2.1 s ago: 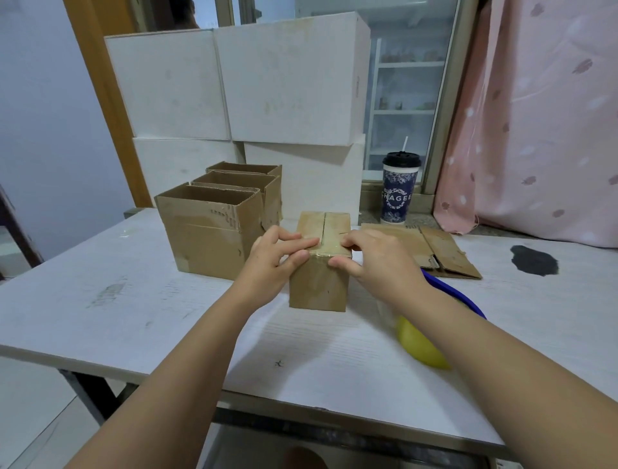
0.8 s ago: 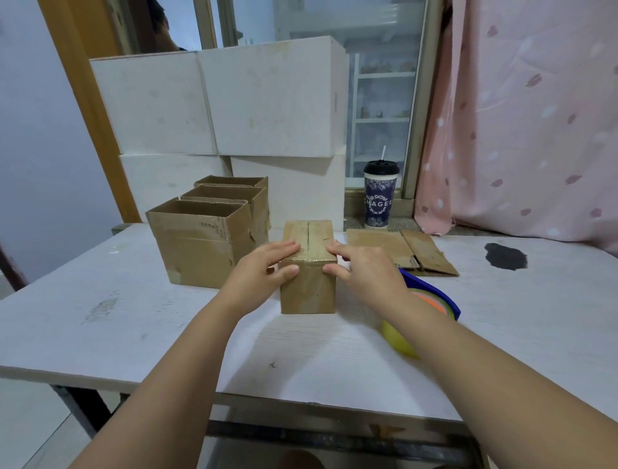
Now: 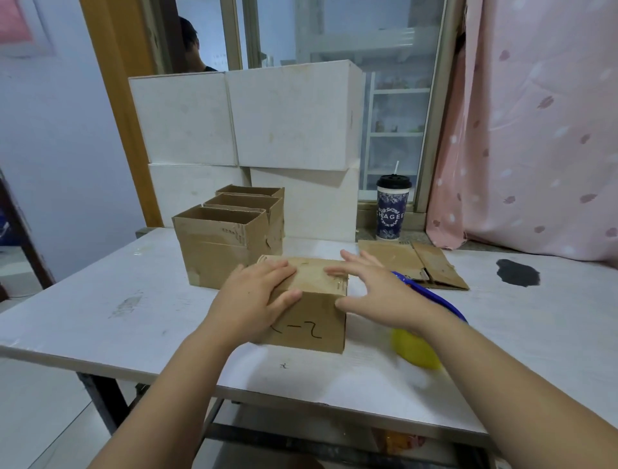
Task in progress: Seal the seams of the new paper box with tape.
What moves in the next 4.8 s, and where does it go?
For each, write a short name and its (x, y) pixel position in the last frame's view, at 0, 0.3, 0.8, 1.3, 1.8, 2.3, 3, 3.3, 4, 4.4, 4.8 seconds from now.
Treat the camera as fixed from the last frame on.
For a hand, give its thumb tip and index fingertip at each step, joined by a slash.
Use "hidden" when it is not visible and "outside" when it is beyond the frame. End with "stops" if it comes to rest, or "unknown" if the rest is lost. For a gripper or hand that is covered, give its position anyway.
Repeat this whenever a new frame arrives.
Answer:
small cardboard box marked 2-2: (299, 302) (301, 296) (322, 308) (338, 299) (347, 294) stops
blue and orange tape dispenser with yellow tape: (421, 329) (421, 329) (421, 320) (424, 285) (375, 226) (357, 235) (366, 235) (363, 237) (358, 245) (353, 252) (342, 252)
left hand: (298, 284)/(296, 261) (305, 283)/(289, 264) (326, 274)/(333, 278) (348, 299)/(340, 276) (353, 266)/(349, 257) (322, 226)/(338, 252) (326, 249)/(334, 250) (325, 254)/(331, 253) (316, 266)/(324, 259) (315, 281)/(320, 279) (315, 278)/(316, 278)
right hand: (334, 302)/(322, 266) (415, 285)/(399, 261) (436, 324)/(437, 320) (419, 289)/(408, 301) (392, 195)/(375, 229) (365, 222)/(366, 193) (383, 223)/(376, 193) (368, 227)/(364, 189) (355, 233)/(342, 198) (349, 241)/(336, 204) (336, 240)/(322, 207)

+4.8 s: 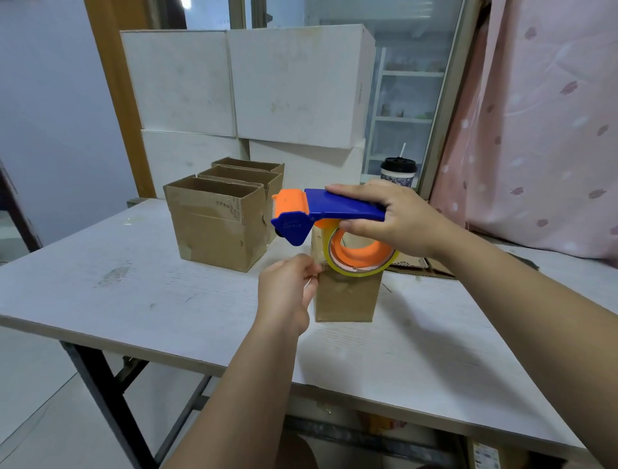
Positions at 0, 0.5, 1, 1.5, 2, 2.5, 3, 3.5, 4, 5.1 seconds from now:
small cardboard box marked 2-2: (347, 279) (347, 279) (347, 279) (347, 279) (347, 279) (347, 280) (351, 277) (354, 269) (358, 269) (360, 268)
blue and orange tape dispenser with yellow tape: (348, 228) (349, 227) (352, 224) (352, 217) (352, 218) (354, 216) (356, 216) (399, 224) (411, 229) (422, 259)
left hand: (312, 258)/(313, 258) (312, 252)/(315, 264) (309, 248)/(316, 270) (304, 264)/(304, 285) (329, 297)/(312, 261) (336, 267)/(324, 242) (322, 261)/(322, 263) (325, 261)/(331, 243) (326, 260)/(333, 244) (336, 257)/(338, 246)
right hand: (337, 219)/(325, 182) (339, 220)/(329, 180) (355, 206)/(344, 176) (367, 202)/(361, 172) (366, 200)/(360, 170) (371, 204)/(364, 168) (363, 216)/(362, 171) (401, 225)/(391, 182) (414, 232)/(401, 187) (432, 268)/(427, 227)

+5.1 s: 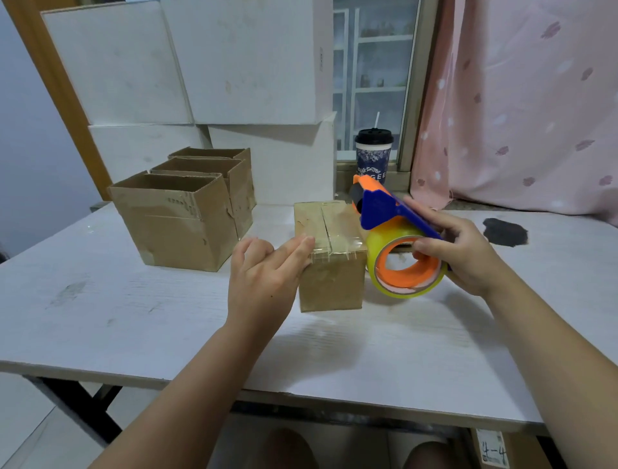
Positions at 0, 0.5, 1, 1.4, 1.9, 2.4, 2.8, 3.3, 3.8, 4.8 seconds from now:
small cardboard box marked 2-2: (330, 256) (316, 253) (290, 253) (288, 252) (292, 251) (297, 250) (300, 251) (300, 250) (298, 247) (309, 244)
blue and orange tape dispenser with yellow tape: (398, 239) (386, 246) (343, 248) (337, 248) (348, 263) (377, 271) (407, 266) (387, 294) (396, 270) (416, 317)
left hand: (303, 247)/(304, 234) (329, 262)/(306, 248) (309, 260)/(305, 244) (308, 259)/(305, 242) (301, 271)/(305, 247) (300, 274)/(306, 247) (306, 256)/(309, 244) (306, 251)/(308, 239) (334, 270)/(323, 237) (346, 283)/(321, 273)
right hand: (410, 247)/(400, 203) (389, 248)/(383, 205) (363, 235)/(356, 198) (352, 232)/(349, 187) (358, 261)/(352, 207) (375, 269)/(376, 212) (403, 261)/(399, 205) (377, 294)/(356, 242) (349, 232)/(337, 230) (410, 285)/(403, 299)

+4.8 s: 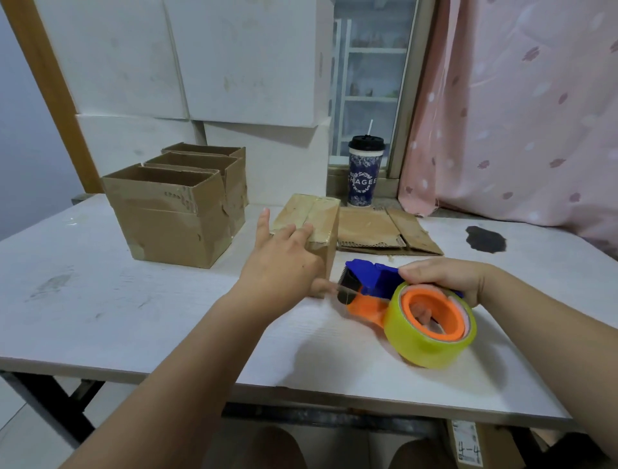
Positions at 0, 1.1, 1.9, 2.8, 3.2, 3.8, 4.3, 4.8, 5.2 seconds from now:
left hand: (342, 281)/(317, 272) (306, 249)/(319, 215) (304, 237)/(313, 233) (305, 249)/(306, 220) (262, 239)/(270, 223) (266, 240)/(275, 235) (264, 240)/(277, 232) (278, 225)/(295, 223) (279, 235)/(291, 221)
right hand: (405, 284)/(395, 298) (393, 266)/(391, 283) (343, 262)/(337, 227) (335, 237)/(314, 230) (334, 243)/(315, 230) (329, 246)/(315, 229) (328, 245)/(315, 227) (313, 235)/(314, 231) (316, 243)/(317, 227)

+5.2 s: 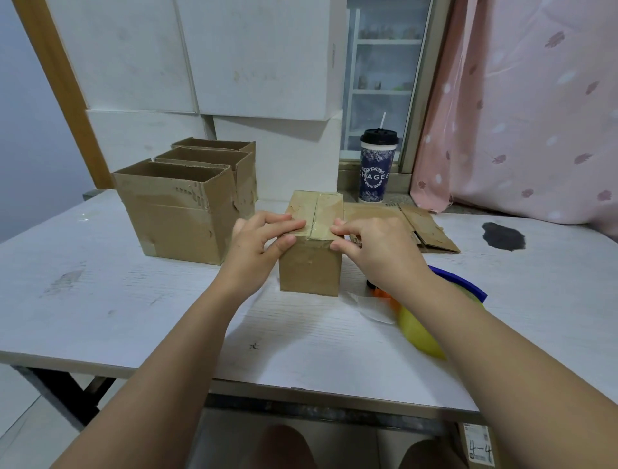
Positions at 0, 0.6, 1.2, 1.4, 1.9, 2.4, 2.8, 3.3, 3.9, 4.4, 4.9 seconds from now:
small cardboard box marked 2-2: (312, 243) (312, 244) (310, 242) (310, 243) (289, 257) (233, 235) (262, 243) (262, 270) (253, 284) (254, 272) (207, 269)
left hand: (292, 232)/(304, 217) (312, 234)/(302, 230) (287, 239)/(306, 228) (280, 236)/(305, 224) (258, 230)/(256, 220) (251, 234)/(133, 194) (207, 271)/(192, 232) (178, 288)/(197, 267) (178, 228)/(199, 276) (212, 253)/(211, 235) (147, 276)/(98, 211)
right hand: (330, 241)/(330, 223) (321, 235)/(332, 231) (334, 238)/(333, 238) (332, 237)/(329, 226) (303, 234)/(305, 220) (259, 305)/(249, 240) (283, 268)/(325, 211) (281, 285)/(310, 242) (269, 302)/(247, 255) (261, 298)/(284, 221) (227, 267)/(258, 217)

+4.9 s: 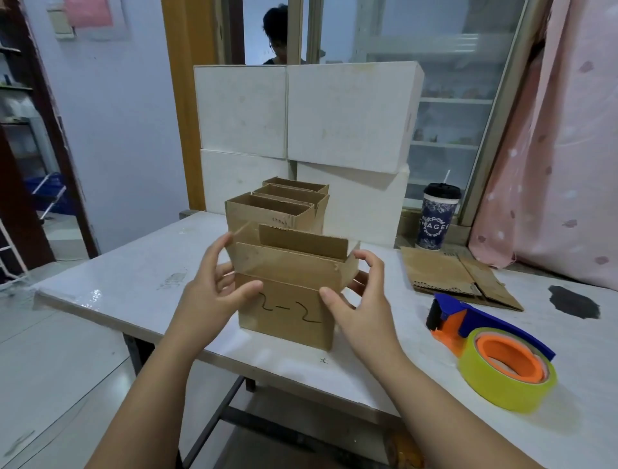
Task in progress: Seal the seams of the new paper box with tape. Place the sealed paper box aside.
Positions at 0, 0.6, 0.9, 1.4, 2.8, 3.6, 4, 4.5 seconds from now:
small cardboard box marked 2-2: (290, 286) (254, 262) (256, 260) (244, 260) stops
foldable brown cardboard box with torn flap corner: (457, 277) (457, 277) (457, 277) (457, 277) (453, 276) (371, 217) (352, 284) (360, 301)
left hand: (262, 282)/(234, 230) (238, 277)/(191, 256) (253, 285)/(238, 278) (252, 290)/(257, 284) (412, 279)/(412, 275) (347, 238)/(329, 219) (318, 240)/(304, 221) (317, 251)/(330, 246)
right hand: (317, 286)/(351, 250) (265, 293)/(288, 248) (272, 289)/(282, 274) (296, 314)/(293, 317) (500, 269)/(503, 283) (397, 229)/(416, 218) (363, 318)/(395, 230) (404, 272)/(384, 263)

